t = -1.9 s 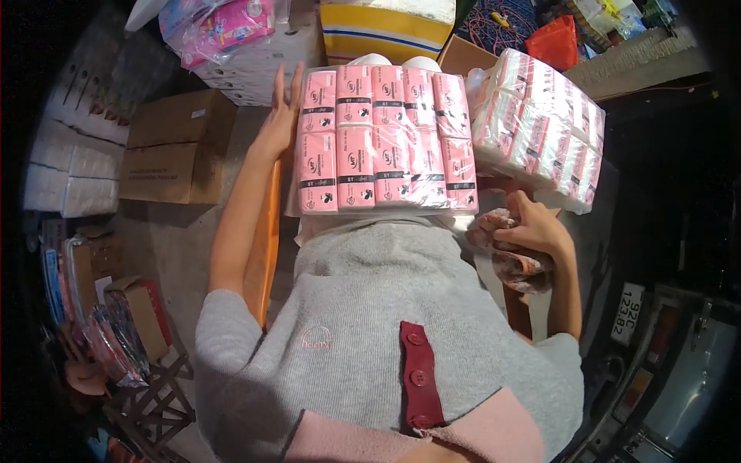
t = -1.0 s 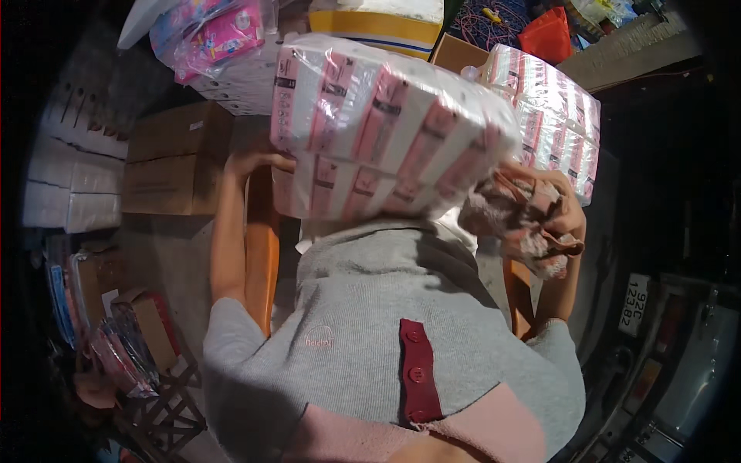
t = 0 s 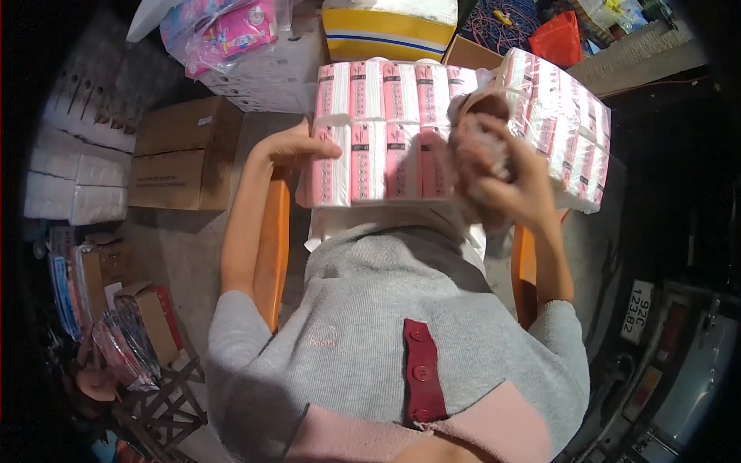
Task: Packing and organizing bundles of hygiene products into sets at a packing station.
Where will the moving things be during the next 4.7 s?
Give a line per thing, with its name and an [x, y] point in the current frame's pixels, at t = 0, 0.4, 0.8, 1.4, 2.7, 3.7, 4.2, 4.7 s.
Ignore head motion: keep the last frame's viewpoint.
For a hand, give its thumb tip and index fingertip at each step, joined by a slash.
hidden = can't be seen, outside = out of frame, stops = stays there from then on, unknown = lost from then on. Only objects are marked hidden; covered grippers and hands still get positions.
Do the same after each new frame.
orange-brown patterned cloth: [480, 156] [442, 100] [443, 72] [435, 158] [430, 69] [438, 75] [453, 185] [414, 86]
left hand: [338, 145]/[333, 113] [334, 162]/[347, 139] [336, 160]/[349, 136] [333, 158]/[348, 136] [328, 178]/[341, 163] [329, 175]/[339, 162] [326, 180]/[336, 164] [332, 173]/[342, 158]
right hand: [485, 179]/[482, 124] [431, 105]/[442, 85] [430, 66]/[446, 47] [429, 180]/[443, 147] [424, 55]/[445, 38] [437, 59]/[459, 41] [457, 190]/[473, 157] [408, 73]/[422, 43]

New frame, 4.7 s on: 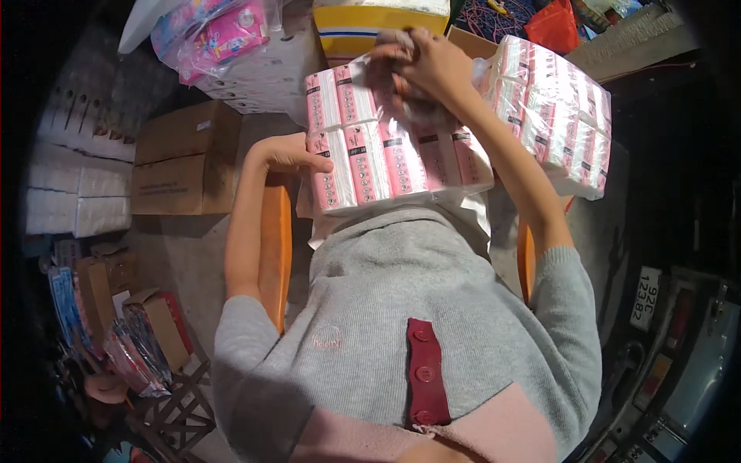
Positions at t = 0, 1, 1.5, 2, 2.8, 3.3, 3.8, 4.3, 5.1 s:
pink and white tissue bundle: [394, 137] [392, 134] [394, 137] [395, 124] [396, 127] [394, 132] [397, 136] [397, 127] [339, 101]
orange-brown patterned cloth: [405, 79] [375, 96] [375, 107] [365, 164] [372, 201] [318, 85] [327, 122] [380, 216] [432, 208]
left hand: [329, 170]/[339, 155] [326, 167]/[336, 153] [328, 173]/[336, 162] [328, 170]/[335, 161] [328, 170]/[333, 163] [327, 161]/[333, 154] [283, 180]/[298, 165] [325, 118]/[330, 132] [249, 109]/[269, 101]
right hand: [399, 65]/[410, 34] [372, 88]/[381, 51] [381, 121]/[391, 86] [383, 172]/[364, 119] [386, 226]/[378, 175] [309, 72]/[320, 45] [325, 128]/[336, 96] [389, 233]/[387, 198] [450, 218]/[430, 221]

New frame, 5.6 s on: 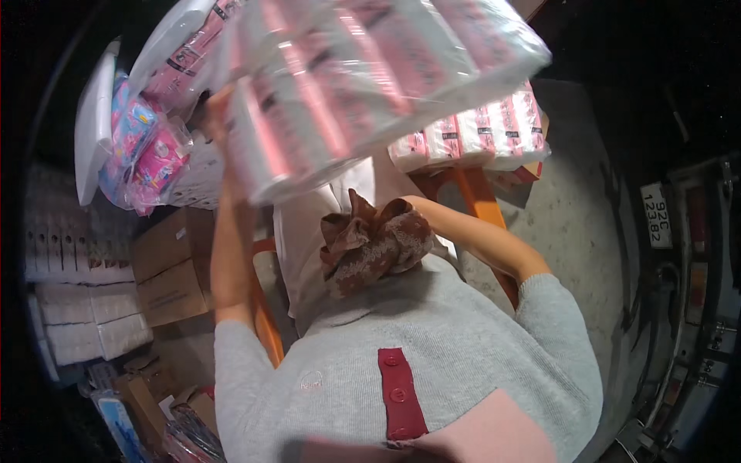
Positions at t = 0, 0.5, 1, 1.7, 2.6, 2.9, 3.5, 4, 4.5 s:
pink and white tissue bundle: [370, 81] [473, 68] [475, 72] [475, 74] [470, 75] [475, 77] [474, 77] [464, 81] [468, 82]
orange-brown patterned cloth: [373, 241] [374, 248] [376, 247] [381, 242] [585, 126] [587, 117] [585, 110] [587, 105] [579, 108]
left hand: [231, 97]/[236, 87] [389, 41]/[411, 46] [413, 48]/[379, 56] [414, 65]/[418, 70] [410, 76]/[419, 89] [431, 75]/[433, 83] [437, 71]/[437, 78] [292, 65]/[251, 60] [186, 39]/[174, 18]
right hand: [385, 218]/[375, 226] [397, 216]/[388, 223] [403, 218]/[395, 226] [358, 210]/[351, 217] [590, 114]/[587, 100] [603, 118]/[594, 105] [609, 112]/[597, 103] [612, 107]/[608, 97] [591, 98]/[589, 90]

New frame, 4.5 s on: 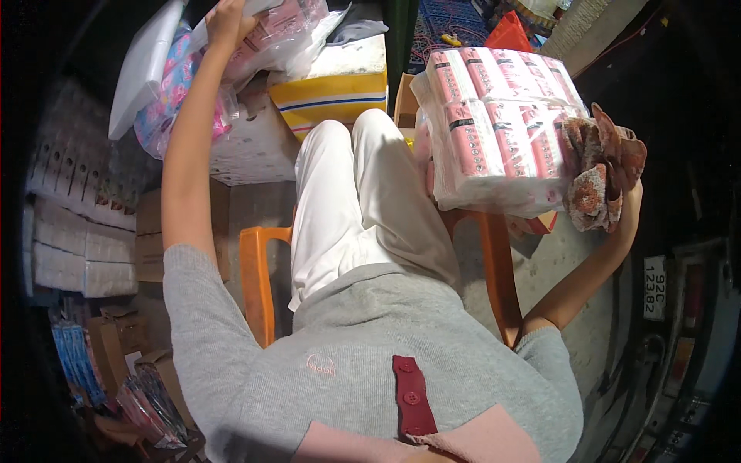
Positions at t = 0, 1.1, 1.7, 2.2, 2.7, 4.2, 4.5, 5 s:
orange-brown patterned cloth: [602, 169] [598, 163] [436, 201] [367, 201] [372, 159] [379, 216] [368, 172] [375, 163]
white Caysi tissue pack with teal label: [237, 14] [354, 232] [340, 217] [334, 221] [335, 218] [334, 224] [338, 224] [342, 223]
left hand: [252, 15]/outside [285, 206]/[302, 211] [283, 209]/[293, 204] [287, 212]/[298, 210] [289, 211]/[299, 210] [289, 215]/[300, 211] [283, 217]/[290, 219] [282, 218]/[286, 221]
right hand: [615, 162]/[614, 154] [615, 157]/[610, 148] [463, 230]/[465, 165] [362, 238]/[354, 209] [357, 184]/[359, 154] [392, 238]/[370, 219] [363, 166]/[363, 148] [377, 153]/[379, 136]

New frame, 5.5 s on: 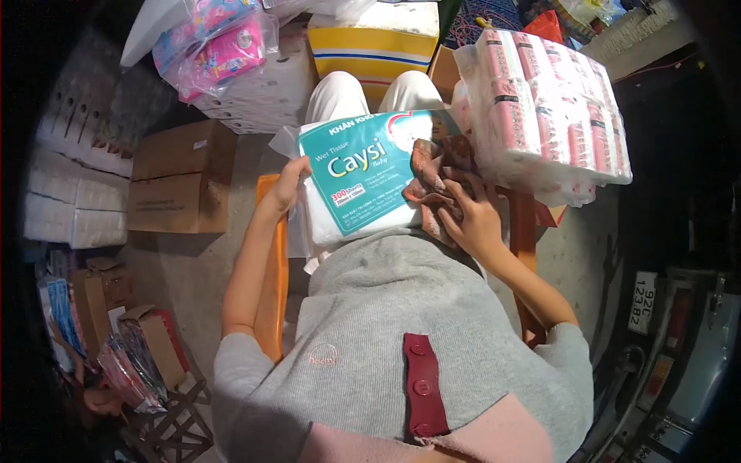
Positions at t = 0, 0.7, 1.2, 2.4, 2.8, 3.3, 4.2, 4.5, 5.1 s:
orange-brown patterned cloth: [440, 185] [412, 116] [436, 122] [413, 120] [402, 177] [352, 144] [333, 179] [345, 146] [405, 120]
left hand: [310, 163]/[315, 167] [307, 164]/[310, 168] [308, 162]/[311, 169] [308, 162]/[308, 170] [305, 166]/[306, 174] [309, 163]/[309, 171] [250, 135]/[313, 134] [263, 131]/[306, 128] [293, 134]/[316, 143]
right hand: [443, 207]/[444, 181] [409, 84]/[420, 79] [435, 88]/[442, 84] [403, 102]/[408, 78] [407, 195]/[404, 167] [339, 132]/[339, 106] [310, 188]/[302, 171] [308, 139]/[307, 126] [404, 99]/[411, 83]

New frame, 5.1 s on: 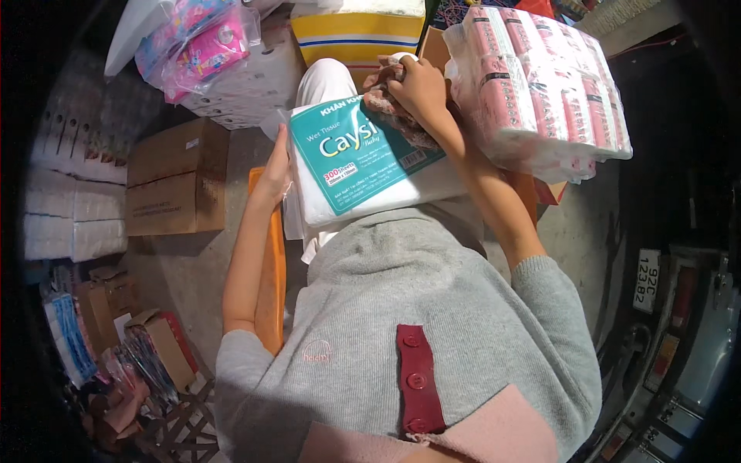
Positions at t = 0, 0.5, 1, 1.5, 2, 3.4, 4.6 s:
orange-brown patterned cloth: [396, 102] [415, 117] [375, 170] [339, 118] [369, 133] [506, 214] [491, 177]
white Caysi tissue pack with teal label: [376, 157] [378, 156] [379, 152] [376, 146] [377, 154] [350, 185] [353, 164]
left hand: [283, 124]/[308, 131] [286, 123]/[312, 128] [264, 122]/[311, 124] [267, 119]/[307, 119] [267, 125]/[308, 130] [255, 169]/[264, 149] [281, 174]/[285, 176]
right hand: [393, 81]/[400, 65] [417, 107]/[419, 85] [372, 202]/[360, 184] [317, 101]/[322, 75] [358, 133]/[356, 104] [484, 201]/[471, 187] [508, 162]/[499, 143]

